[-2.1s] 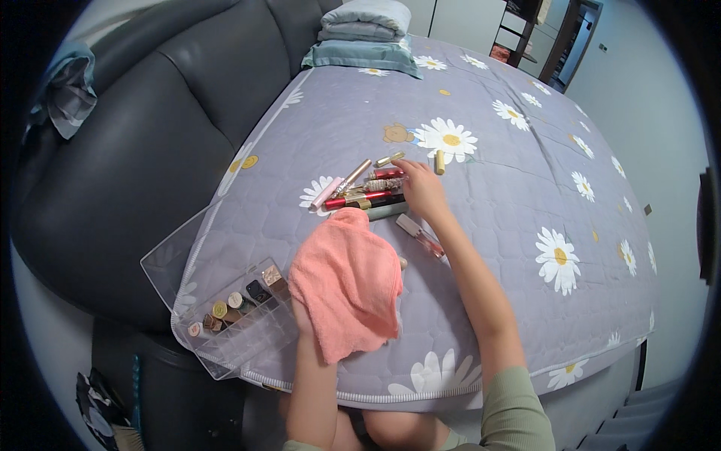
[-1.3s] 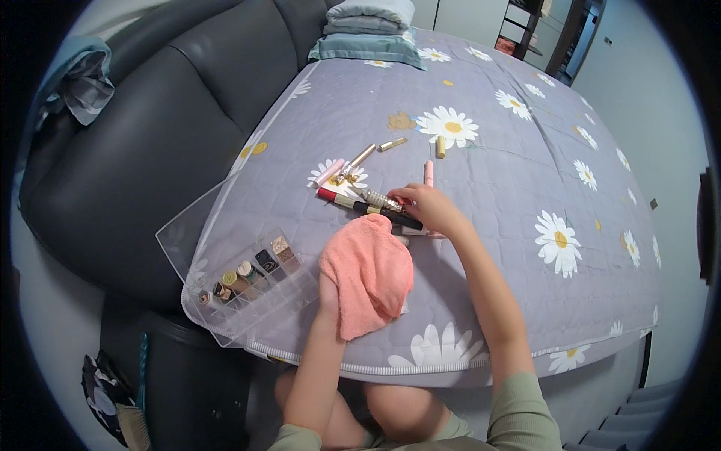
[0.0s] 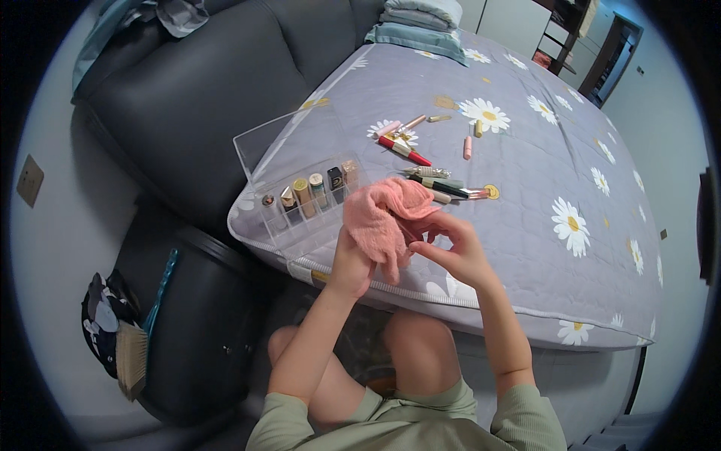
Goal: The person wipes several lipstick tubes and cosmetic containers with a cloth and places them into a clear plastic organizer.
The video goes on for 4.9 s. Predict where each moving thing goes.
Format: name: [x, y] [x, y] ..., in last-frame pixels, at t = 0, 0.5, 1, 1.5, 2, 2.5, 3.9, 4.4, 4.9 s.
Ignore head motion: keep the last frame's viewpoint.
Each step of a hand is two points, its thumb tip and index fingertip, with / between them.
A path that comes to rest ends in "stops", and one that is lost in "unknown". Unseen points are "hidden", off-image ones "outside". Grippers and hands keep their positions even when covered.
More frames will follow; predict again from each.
pink cloth: [385, 220] [335, 224] [356, 223] [366, 226] [360, 226] [365, 211] [354, 222] [349, 222] [342, 238]
dark red lip gloss with gold cap: [412, 233] [369, 225] [377, 226] [386, 231] [388, 228] [388, 221] [340, 208] [336, 202] [335, 222]
left hand: [381, 223]/[382, 200] [328, 215]/[330, 192] [367, 222]/[364, 208] [390, 222]/[389, 213] [354, 213]/[359, 207] [362, 217]/[360, 195] [335, 197]/[350, 193] [332, 208]/[344, 191] [322, 223]/[339, 209]
right hand: [415, 248]/[413, 219] [368, 242]/[373, 224] [391, 237]/[361, 215] [401, 231]/[370, 216] [393, 232]/[382, 221] [381, 233]/[379, 218] [391, 233]/[392, 230] [372, 240]/[390, 201] [361, 258]/[376, 236]

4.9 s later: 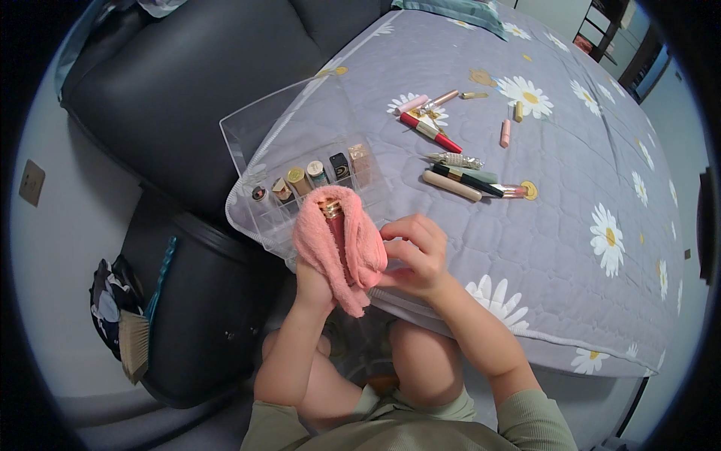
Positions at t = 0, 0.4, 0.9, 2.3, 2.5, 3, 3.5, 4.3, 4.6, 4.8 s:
pink cloth: [340, 246] [347, 247] [350, 268] [385, 270] [394, 264] [373, 250] [373, 266] [376, 253] [375, 262] [362, 263]
dark red lip gloss with gold cap: [335, 223] [340, 205] [361, 228] [398, 231] [405, 233] [385, 210] [393, 239] [410, 213] [410, 219] [400, 225]
left hand: [316, 227]/[339, 208] [339, 243]/[344, 214] [358, 236]/[361, 218] [398, 252]/[393, 225] [399, 250]/[403, 228] [364, 228]/[375, 214] [373, 230]/[387, 221] [366, 234]/[379, 225] [362, 236]/[378, 231] [346, 240]/[379, 233]
right hand: [363, 269]/[382, 246] [370, 261]/[387, 242] [376, 257]/[374, 208] [400, 243]/[393, 228] [419, 211]/[394, 218] [423, 216]/[406, 188] [399, 246]/[390, 221] [426, 211]/[420, 191] [427, 211]/[420, 191] [411, 227]/[414, 202]

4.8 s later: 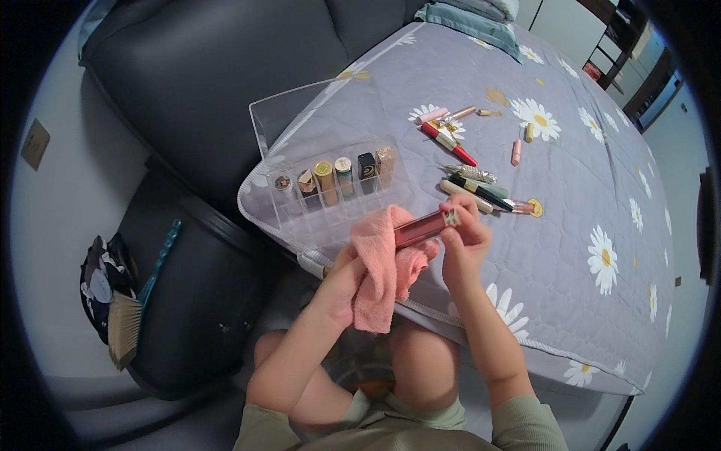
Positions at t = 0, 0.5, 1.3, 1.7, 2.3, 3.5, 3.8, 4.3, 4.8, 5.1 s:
pink cloth: [385, 262] [372, 266] [361, 278] [338, 289] [330, 290] [360, 281] [408, 270] [446, 243] [447, 238] [441, 236]
dark red lip gloss with gold cap: [425, 228] [406, 265] [418, 231] [328, 209] [287, 202] [290, 207] stops
ornate silver pointed lipstick: [472, 174] [472, 174] [472, 174] [472, 174] [472, 174] [472, 174] [472, 174] [472, 174] [472, 171] [475, 156]
left hand: [374, 237]/[402, 234] [366, 245]/[382, 244] [354, 255]/[361, 250] [326, 256]/[342, 249] [319, 260]/[332, 249] [362, 243]/[378, 257] [413, 239]/[424, 253] [455, 215]/[470, 224] [448, 222]/[460, 215] [425, 215]/[445, 211]
right hand: [435, 231]/[439, 207] [399, 276]/[412, 252] [418, 243]/[433, 225] [341, 216]/[347, 185] [296, 208]/[293, 182] [399, 214]/[392, 199] [463, 198]/[459, 187] [495, 184]/[494, 171] [487, 187]/[490, 174] [489, 178]/[496, 165]

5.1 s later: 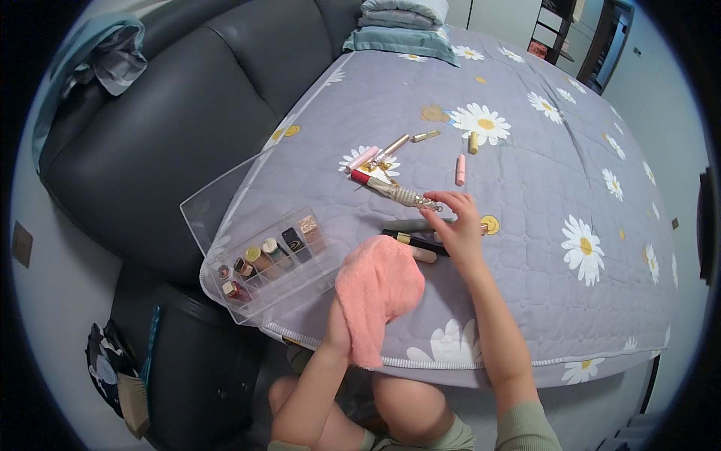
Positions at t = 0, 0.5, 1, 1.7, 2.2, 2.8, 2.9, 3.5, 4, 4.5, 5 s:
pink cloth: [379, 291] [350, 296] [341, 290] [349, 287] [337, 284] [334, 282] [335, 284] [346, 291] [377, 284] [374, 303] [388, 310]
ornate silver pointed lipstick: [404, 196] [366, 258] [334, 272] [367, 292] [366, 291] [366, 293] [366, 296] [375, 301] [382, 262] [377, 281] [404, 292]
left hand: [357, 276]/[380, 263] [327, 287]/[349, 264] [336, 289]/[339, 271] [335, 285]/[346, 264] [315, 277]/[324, 255] [312, 272]/[344, 251] [308, 271]/[348, 250] [332, 279]/[339, 267] [380, 287]/[375, 265] [360, 277]/[380, 269] [389, 285]/[402, 279]
right hand: [427, 213]/[432, 197] [396, 274]/[398, 248] [370, 305]/[372, 282] [388, 298]/[381, 288] [386, 303]/[392, 287] [385, 306]/[395, 288] [382, 311]/[390, 291] [379, 311]/[398, 298] [387, 303]/[405, 286] [449, 273]/[423, 278] [409, 276]/[400, 269]

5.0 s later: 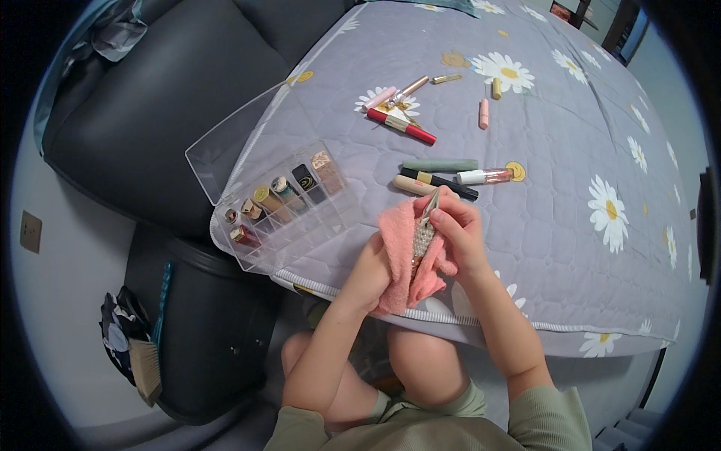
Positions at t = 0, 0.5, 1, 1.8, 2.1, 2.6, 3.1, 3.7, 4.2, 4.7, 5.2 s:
pink cloth: [406, 255] [415, 233] [407, 252] [419, 275] [403, 267] [406, 249] [395, 251] [402, 251] [395, 245] [382, 248] [375, 249]
ornate silver pointed lipstick: [424, 232] [449, 202] [427, 229] [438, 225] [427, 229] [434, 206] [424, 217] [431, 201] [429, 206] [424, 213] [428, 202]
left hand: [407, 225]/[421, 220] [426, 252]/[421, 241] [409, 225]/[423, 223] [413, 243]/[427, 232] [418, 247]/[420, 245] [414, 235]/[421, 223] [410, 235]/[413, 226] [399, 219]/[411, 207] [398, 232]/[406, 223] [386, 219]/[398, 222] [375, 221]/[385, 211]
right hand: [429, 216]/[419, 209] [438, 206]/[447, 210] [430, 212]/[440, 214] [446, 202]/[429, 200] [433, 212]/[415, 205] [446, 199]/[431, 185] [438, 207]/[424, 194] [451, 194]/[435, 180] [448, 196]/[431, 184] [445, 201]/[430, 190] [454, 196]/[436, 181]

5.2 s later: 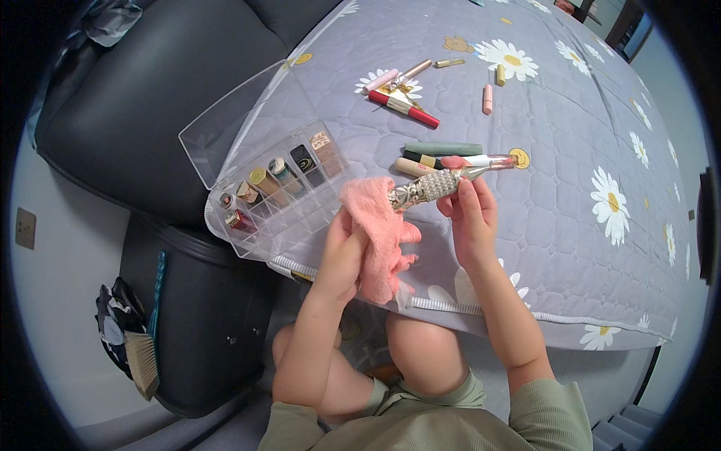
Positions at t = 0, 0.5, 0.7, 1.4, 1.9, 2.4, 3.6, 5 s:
pink cloth: [379, 235] [351, 257] [338, 253] [316, 284] [299, 302] [289, 305] [320, 291] [405, 192]
ornate silver pointed lipstick: [434, 186] [401, 214] [392, 226] [357, 253] [331, 246] [248, 215] [256, 214] [256, 214]
left hand: [379, 205]/[388, 195] [332, 219]/[355, 209] [332, 229]/[346, 225] [293, 253]/[319, 243] [280, 258]/[301, 261] [259, 267]/[288, 260] [293, 259]/[334, 248] [385, 152]/[413, 147]
right hand: [461, 180]/[442, 164] [425, 218]/[416, 195] [416, 233]/[407, 208] [385, 260]/[374, 231] [357, 253]/[354, 231] [266, 205]/[267, 187] [350, 202]/[343, 186] [502, 150]/[497, 140]

